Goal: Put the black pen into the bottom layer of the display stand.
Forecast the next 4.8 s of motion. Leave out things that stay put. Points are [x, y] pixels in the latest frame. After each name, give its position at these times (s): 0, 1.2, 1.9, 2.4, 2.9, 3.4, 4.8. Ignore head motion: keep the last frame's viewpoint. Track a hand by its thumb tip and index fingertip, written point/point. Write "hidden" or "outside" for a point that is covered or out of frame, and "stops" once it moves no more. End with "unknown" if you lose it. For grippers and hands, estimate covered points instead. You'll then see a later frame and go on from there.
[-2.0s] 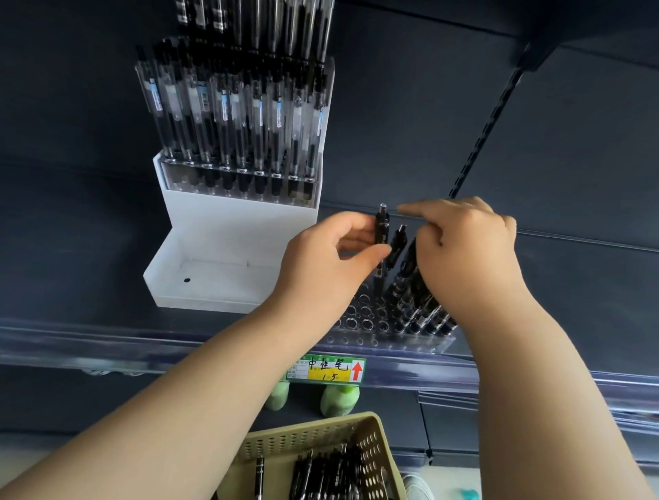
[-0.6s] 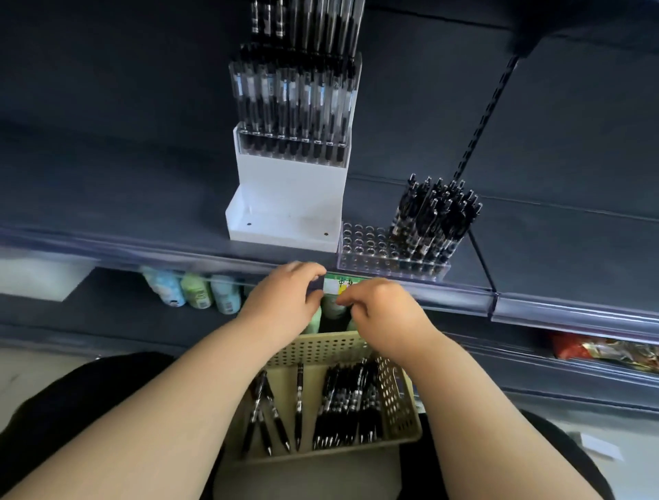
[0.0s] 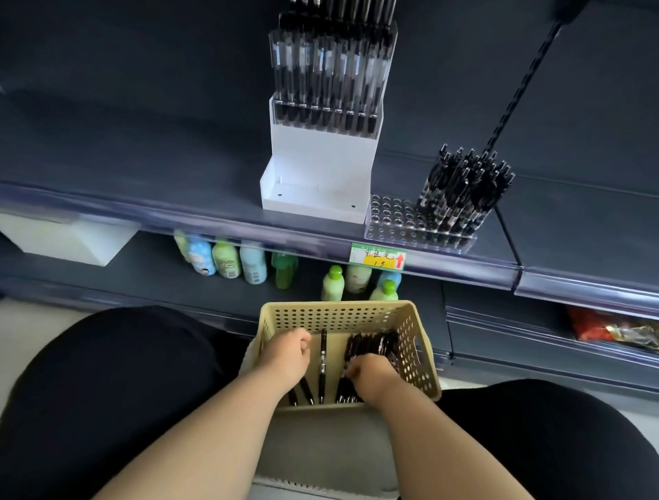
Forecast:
black pen: [322, 366] [322, 366] [321, 377] [333, 347] [372, 275] [406, 158] [405, 171]
black pen: hidden hidden [334, 375] [342, 348] [389, 274] [458, 133] [446, 164]
left hand: [304, 345]/[308, 334] [319, 387]/[313, 390] [327, 378]/[316, 386] [330, 361]/[326, 359] [371, 288]/[366, 278] [415, 163]/[417, 155] [416, 173]/[419, 155]
right hand: [358, 380]/[346, 377] [345, 384]/[350, 385] [331, 369]/[333, 383] [335, 356]/[338, 366] [376, 286]/[379, 284] [459, 120]/[474, 114] [446, 142]/[457, 140]

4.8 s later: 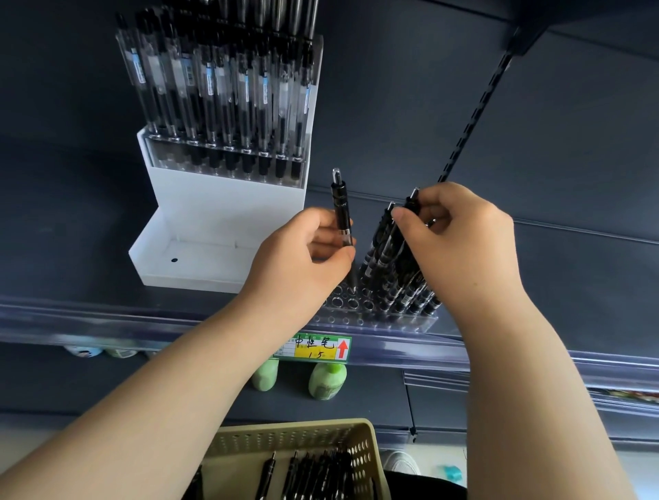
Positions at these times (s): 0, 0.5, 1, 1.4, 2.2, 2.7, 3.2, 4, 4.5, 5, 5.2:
black pen: [345, 227] [346, 229] [348, 232] [377, 254] [386, 271] hidden hidden hidden hidden hidden hidden
black pen: [394, 237] [393, 243] [391, 254] hidden hidden hidden hidden hidden hidden hidden hidden
black pen: [266, 480] [266, 480] [266, 480] [266, 480] [266, 480] [266, 480] [266, 480] [285, 475] [274, 463] [269, 439] [271, 429]
black pen: hidden hidden hidden hidden hidden hidden hidden [292, 482] [278, 496] [275, 495] outside
left hand: [354, 248]/[357, 224] [356, 248]/[357, 224] [356, 251]/[360, 230] [382, 272]/[384, 252] [385, 285]/[373, 277] [322, 326]/[325, 300] [240, 476]/[252, 453] [273, 486]/[266, 485] [264, 481]/[262, 469] [259, 471]/[248, 454] [258, 479]/[250, 454]
right hand: [393, 205]/[408, 205] [391, 207]/[400, 203] [406, 210]/[399, 216] [399, 218]/[391, 234] [435, 209]/[420, 218] [341, 316]/[334, 321] outside [278, 496]/outside [268, 490]/[277, 486] [276, 472]/[282, 470] [277, 487]/[298, 463]

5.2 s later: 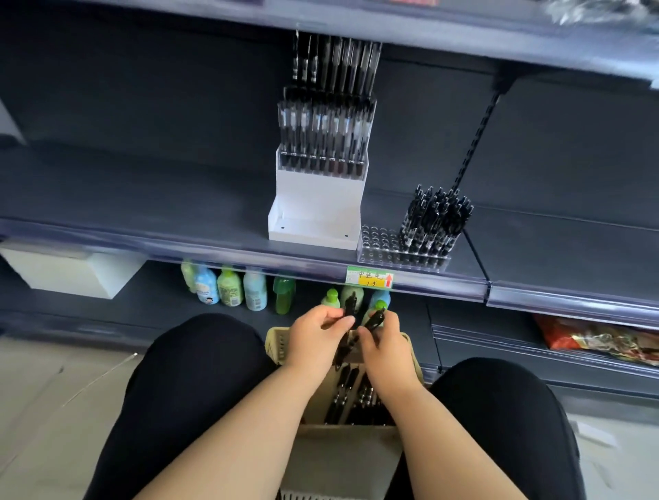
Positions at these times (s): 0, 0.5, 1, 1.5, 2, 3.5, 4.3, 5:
black pen: [345, 328] [356, 273] [381, 202] [378, 201] [373, 202] [403, 217] [404, 221] hidden
black pen: [360, 335] [390, 278] [412, 179] [403, 201] [398, 204] hidden hidden hidden
left hand: [351, 317]/[344, 310] [363, 262]/[361, 248] [386, 197]/[383, 182] [380, 195]/[377, 184] [376, 194]/[372, 184] [407, 212]/[405, 208] [406, 215]/[401, 210] [361, 254]/[363, 235]
right hand: [360, 325]/[369, 317] [394, 271]/[402, 260] [426, 160]/[427, 154] [407, 182]/[411, 171] [414, 189]/[404, 182] [423, 183]/[414, 175] [426, 181]/[416, 174] [392, 238]/[380, 228]

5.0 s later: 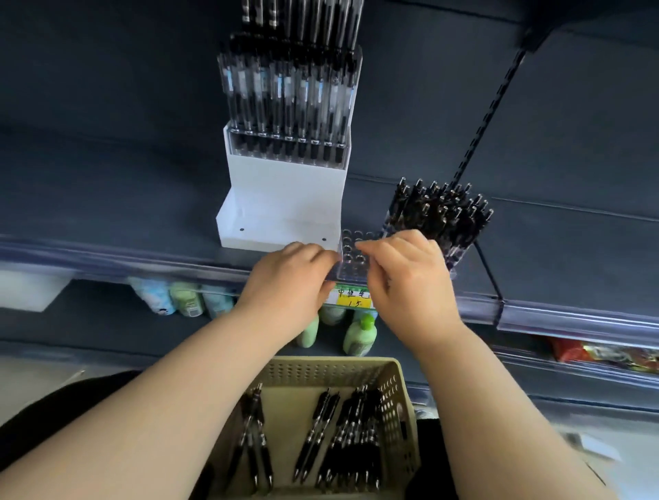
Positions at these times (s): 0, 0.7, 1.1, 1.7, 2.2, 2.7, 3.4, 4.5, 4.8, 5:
black pen: [310, 433] [310, 433] [322, 416] [309, 412] [300, 381] [333, 296] [365, 213] [373, 227] stops
black pen: [319, 436] [319, 436] [331, 412] [316, 409] [322, 373] [369, 282] [415, 198] [400, 218] [395, 222] [391, 224]
left hand: [337, 276]/[340, 248] [258, 423]/[262, 414] [306, 424]/[309, 416] [303, 411]/[308, 418] [308, 388]/[309, 383] [344, 290]/[339, 269] [375, 194]/[380, 183] [386, 207]/[382, 199] [387, 208]/[382, 201] [386, 209]/[387, 190]
right hand: [379, 259]/[363, 243] [326, 427]/[322, 422] [329, 422]/[328, 427] [297, 401]/[309, 411] [315, 373]/[320, 384] [379, 269]/[367, 273] [406, 166]/[420, 162] [389, 184]/[402, 175] [397, 189]/[397, 184] [394, 186]/[394, 188]

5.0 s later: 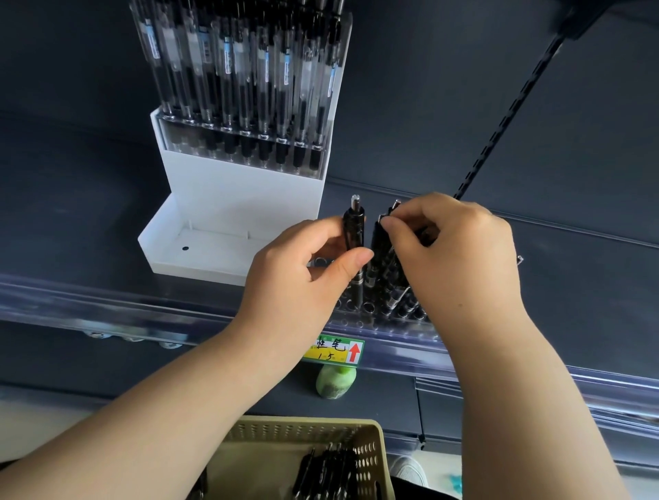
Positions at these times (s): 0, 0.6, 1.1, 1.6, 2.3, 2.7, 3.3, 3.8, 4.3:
black pen: [356, 254] [338, 240] [343, 241] [368, 245] [387, 257] [394, 268] hidden hidden hidden
black pen: [380, 253] [365, 255] hidden hidden hidden hidden hidden hidden hidden
left hand: [369, 251]/[372, 225] [353, 233]/[358, 210] [354, 235]/[357, 218] [380, 241]/[384, 210] [399, 256]/[400, 232] [402, 279]/[390, 264] [298, 333]/[303, 285] [220, 484]/[247, 446] [182, 491]/[185, 485]
right hand: [384, 214]/[385, 216] [374, 224]/[355, 202] [398, 215]/[383, 207] [401, 216]/[384, 211] [416, 205]/[403, 200] [425, 207]/[407, 204] [318, 347]/[311, 327] outside outside/[249, 493]

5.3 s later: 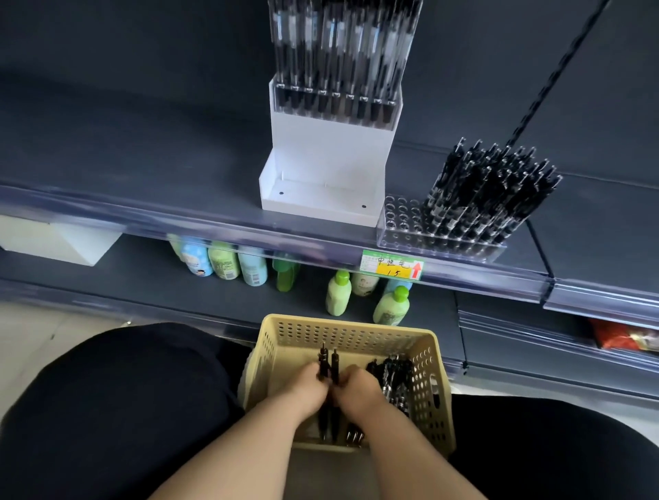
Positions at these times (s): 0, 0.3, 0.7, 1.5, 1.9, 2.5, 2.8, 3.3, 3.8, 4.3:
black pen: [323, 387] [326, 369] [343, 353] [450, 99] [434, 90] [425, 101] [420, 96] [431, 116] [441, 141] [437, 147]
black pen: [335, 390] [350, 374] [359, 345] [469, 112] [457, 125] [435, 156] [430, 165] [445, 173] stops
left hand: [329, 377]/[330, 377] [329, 358]/[326, 350] [342, 323]/[333, 308] [427, 126]/[427, 112] [414, 127]/[416, 110] [407, 127]/[410, 112] [403, 122]/[406, 109] [433, 150]/[433, 132] [436, 177]/[437, 166] [429, 170]/[429, 167]
right hand: [328, 383]/[332, 385] [345, 367]/[354, 361] [355, 325]/[357, 330] [489, 80]/[503, 67] [471, 93]/[472, 92] [448, 122]/[444, 113] [453, 128]/[437, 126] [453, 123]/[440, 121] [466, 118]/[453, 117] [463, 123]/[450, 121]

